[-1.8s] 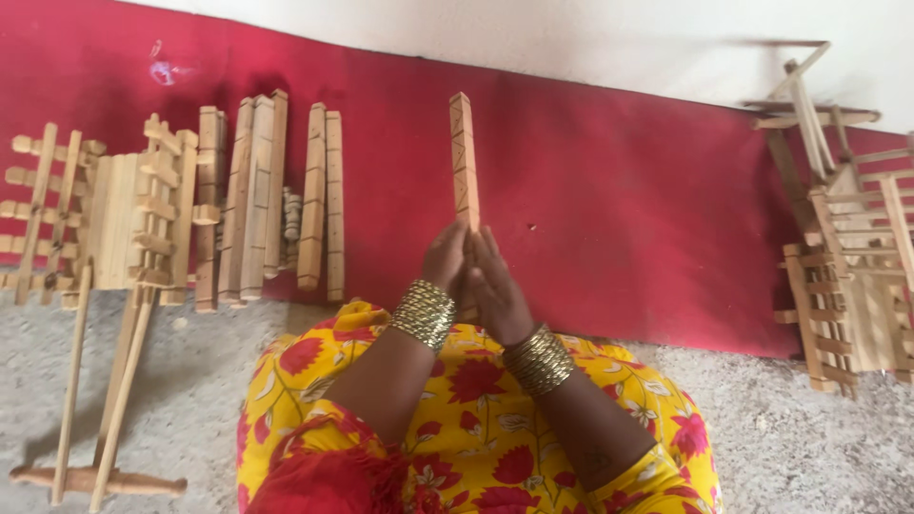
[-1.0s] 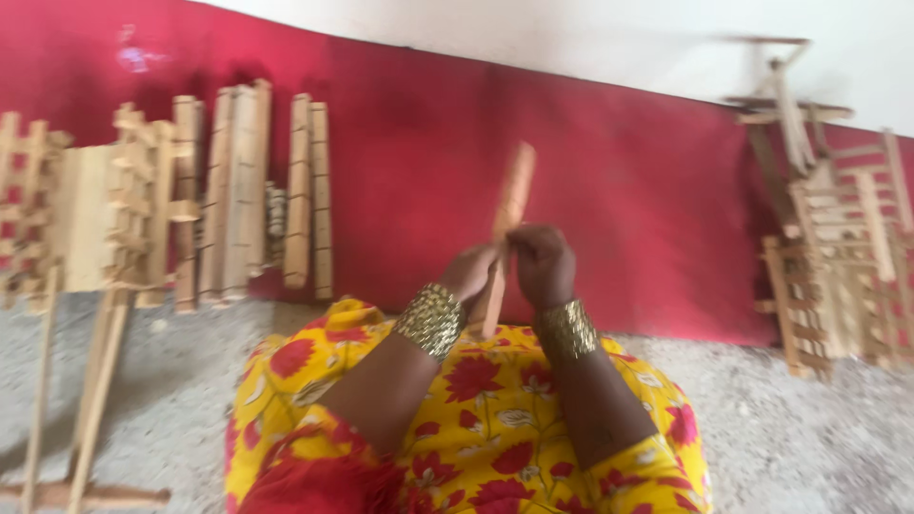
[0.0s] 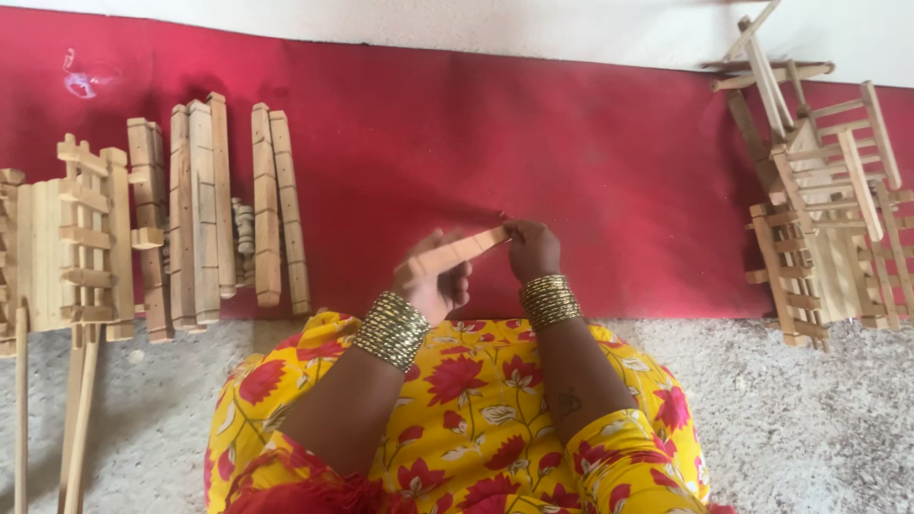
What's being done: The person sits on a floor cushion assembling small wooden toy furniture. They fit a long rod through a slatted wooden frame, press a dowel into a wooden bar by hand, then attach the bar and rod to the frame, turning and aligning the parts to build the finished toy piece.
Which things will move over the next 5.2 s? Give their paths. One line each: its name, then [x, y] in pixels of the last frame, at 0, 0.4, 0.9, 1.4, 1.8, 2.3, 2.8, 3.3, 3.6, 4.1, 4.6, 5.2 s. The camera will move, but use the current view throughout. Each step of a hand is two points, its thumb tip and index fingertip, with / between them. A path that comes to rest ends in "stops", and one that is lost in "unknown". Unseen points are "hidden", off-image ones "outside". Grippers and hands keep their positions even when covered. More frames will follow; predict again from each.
carved wooden bar: [457, 253] [454, 221] [455, 229] [439, 232] [439, 225] [431, 216] [414, 223] [414, 228] [414, 219] [415, 234] [415, 243] [417, 233]
left hand: [430, 231]/[460, 242] [419, 229]/[449, 210] [467, 240]/[439, 209] [427, 235]/[428, 219] [404, 227]/[417, 207] [386, 209]/[392, 194] [324, 221]/[368, 207] [343, 220]/[366, 206] [311, 198]/[341, 200] [322, 206]/[360, 219] [376, 232]/[390, 228] [346, 207]/[368, 213]
right hand: [510, 226]/[506, 222] [499, 218]/[492, 215] [502, 217]/[494, 215] [467, 231]/[459, 226] [488, 222]/[480, 216] [494, 216]/[488, 211] [479, 219]/[470, 214] [436, 234]/[425, 224] [484, 223]/[479, 216] [479, 223]/[474, 224] [425, 266]/[424, 222] [415, 263]/[431, 216]

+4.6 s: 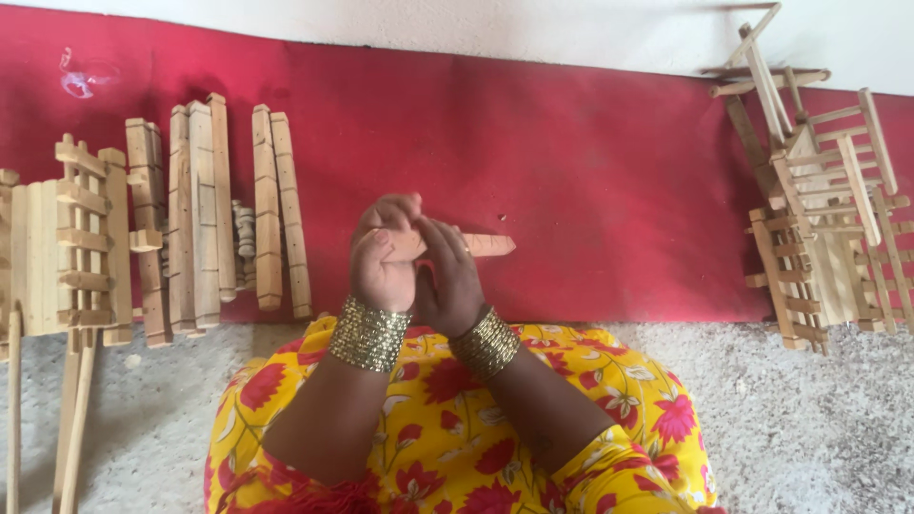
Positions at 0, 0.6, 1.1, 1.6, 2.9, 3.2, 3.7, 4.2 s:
carved wooden bar: [420, 246] [421, 235] [433, 247] [430, 249] [304, 125] [366, 140] [401, 166] [438, 208]
left hand: [382, 234]/[395, 230] [351, 208]/[373, 215] [378, 228]/[396, 223] [379, 237]/[385, 229] [367, 201]/[398, 198] [385, 203]/[411, 185] [406, 200]/[421, 197] [430, 228]/[448, 238]
right hand: [429, 268]/[429, 223] [419, 265]/[435, 218] [450, 256]/[456, 226] [472, 252]/[474, 241] [419, 260]/[430, 243] [417, 300]/[420, 299] [448, 277]/[422, 269] [456, 254]/[449, 251]

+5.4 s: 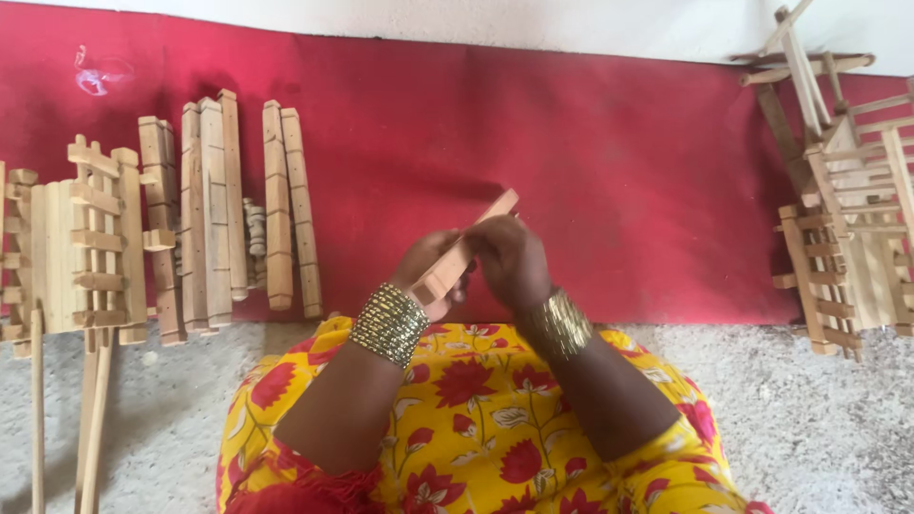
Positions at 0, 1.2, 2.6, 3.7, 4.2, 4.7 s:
carved wooden bar: [460, 257] [436, 261] [352, 273] [178, 204] [187, 209] [187, 209]
left hand: [457, 232]/[464, 249] [415, 214]/[451, 233] [282, 341]/[239, 264] [191, 294]/[192, 287] [417, 271]/[417, 239] [687, 230]/[689, 222]
right hand: [482, 241]/[476, 235] [455, 241]/[447, 236] [422, 192]/[409, 185] [228, 284]/[218, 293] [508, 285]/[499, 285] [687, 267]/[694, 257]

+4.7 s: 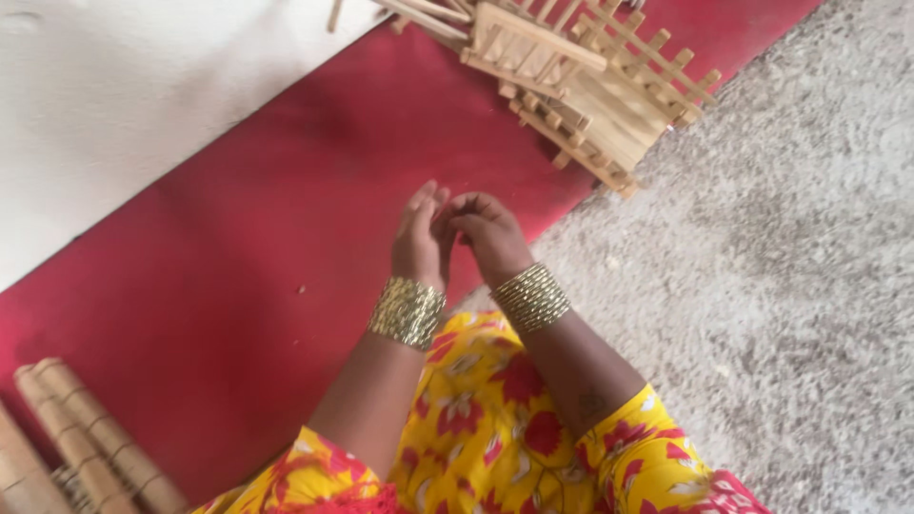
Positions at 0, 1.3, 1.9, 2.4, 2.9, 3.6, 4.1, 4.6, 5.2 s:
small wooden toy cart with dowel rails: [521, 40] [292, 247] [269, 324] [279, 328] [284, 328] [284, 326] [280, 330] [286, 325] [298, 320]
left hand: [425, 201]/[432, 186] [305, 302]/[310, 276] [278, 358]/[288, 352] [295, 363]/[263, 374] [301, 369]/[291, 357] [306, 363]/[293, 356] [313, 356]/[297, 349] [321, 353]/[302, 346] [323, 349]/[287, 340]
right hand: [462, 223]/[458, 212] [312, 329]/[300, 309] [299, 362]/[304, 353] [310, 333]/[308, 332] [311, 332]/[308, 335] [281, 315]/[282, 318] [249, 332]/[252, 328] [258, 334]/[254, 329] [317, 342]/[319, 339]

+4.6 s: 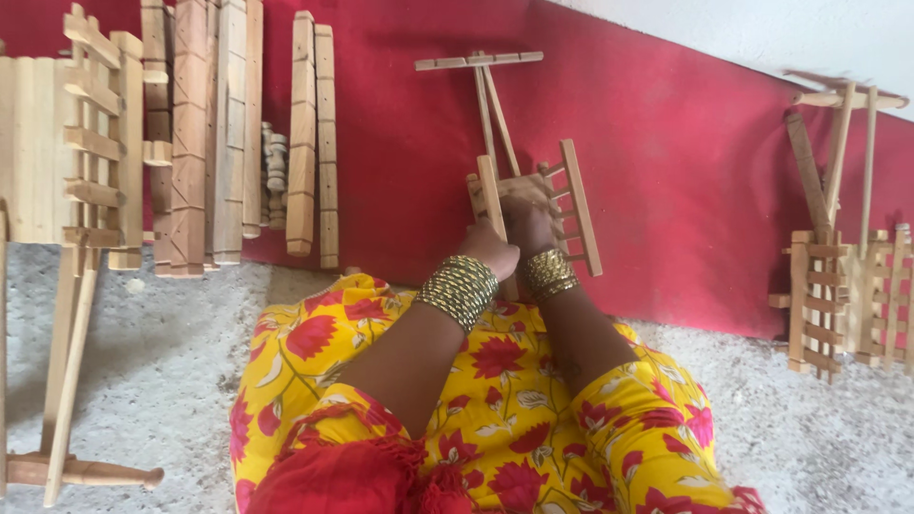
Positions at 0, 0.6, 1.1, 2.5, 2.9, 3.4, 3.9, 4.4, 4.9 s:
left hand: [509, 249]/[485, 225] [513, 248]/[479, 209] [510, 241]/[486, 208] [522, 244]/[498, 181] [517, 256]/[492, 187] [512, 235]/[517, 205] [509, 246]/[491, 203] [513, 244]/[493, 196] [511, 245]/[487, 201]
right hand: [490, 190]/[489, 183] [511, 238]/[510, 236] [519, 251]/[519, 246] [512, 213]/[510, 213] [493, 146]/[492, 153] [519, 278]/[508, 277] [585, 206]/[582, 206] [581, 147]/[569, 145] [545, 241]/[531, 238]

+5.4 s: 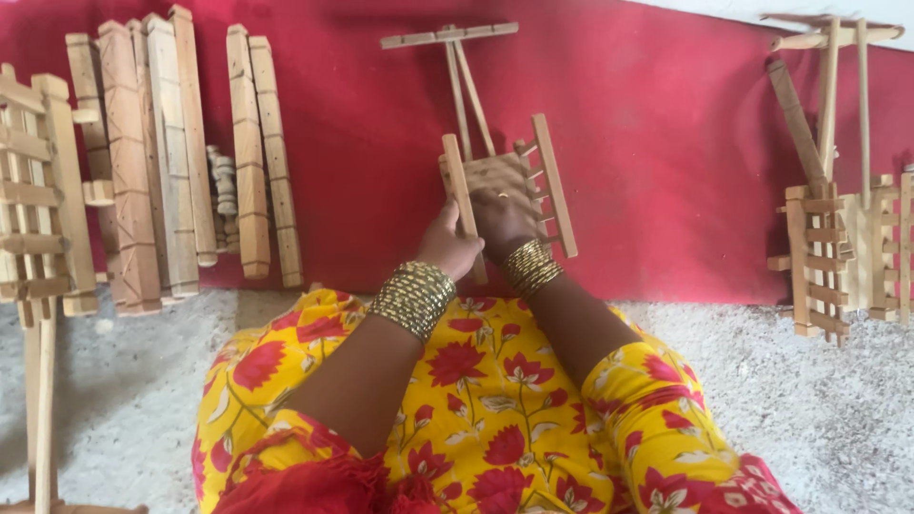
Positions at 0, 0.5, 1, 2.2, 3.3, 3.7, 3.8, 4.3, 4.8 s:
small wooden toy cart with dowel rails: [498, 190] [497, 188] [495, 192] [472, 139] [463, 150] [479, 186] [472, 185] [477, 191] [478, 192]
left hand: [479, 241]/[452, 193] [480, 238]/[452, 191] [494, 258]/[460, 218] [449, 211]/[437, 179] [430, 219]/[421, 184] [427, 207]/[413, 172] [430, 186]/[395, 156] [480, 191]/[453, 164] [485, 197]/[458, 166]
right hand: [467, 197]/[461, 186] [477, 188]/[482, 181] [488, 198]/[487, 200] [510, 212]/[511, 213] [534, 193]/[542, 193] [532, 205]/[538, 202] [522, 205]/[529, 201] [518, 190]/[517, 199] [527, 188]/[528, 182]

